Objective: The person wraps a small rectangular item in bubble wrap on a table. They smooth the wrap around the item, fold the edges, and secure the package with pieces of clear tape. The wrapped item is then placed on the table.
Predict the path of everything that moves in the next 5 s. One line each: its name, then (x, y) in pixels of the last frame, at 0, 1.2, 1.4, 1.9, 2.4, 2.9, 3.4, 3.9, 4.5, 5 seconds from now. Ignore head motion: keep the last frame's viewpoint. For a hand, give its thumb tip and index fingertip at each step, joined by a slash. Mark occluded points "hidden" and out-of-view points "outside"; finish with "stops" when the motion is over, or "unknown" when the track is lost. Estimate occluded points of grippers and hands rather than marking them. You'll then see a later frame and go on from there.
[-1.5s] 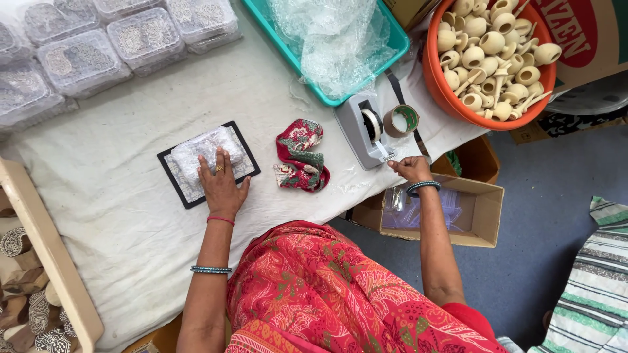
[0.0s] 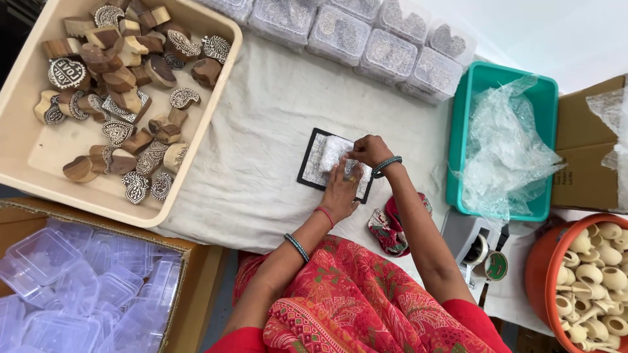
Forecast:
strip of clear tape: (346, 159) (359, 158) (358, 158) (357, 160) hidden hidden hidden hidden hidden hidden
left hand: (357, 202)/(360, 167) (356, 200)/(361, 166) (356, 199)/(360, 166) (356, 199)/(360, 165) (359, 197)/(361, 163) (349, 179)/(351, 162) (332, 154)/(323, 135) (324, 164)/(318, 156) (324, 136)/(321, 122) (327, 141)/(327, 131)
right hand: (347, 155)/(359, 157) (360, 157)/(364, 154) (360, 157)/(365, 154) (357, 156)/(371, 155) (373, 160)/(384, 159) (362, 164)/(380, 151) (359, 166)/(373, 153) (369, 191)/(363, 170) (346, 184)/(371, 145) (344, 184)/(367, 146)

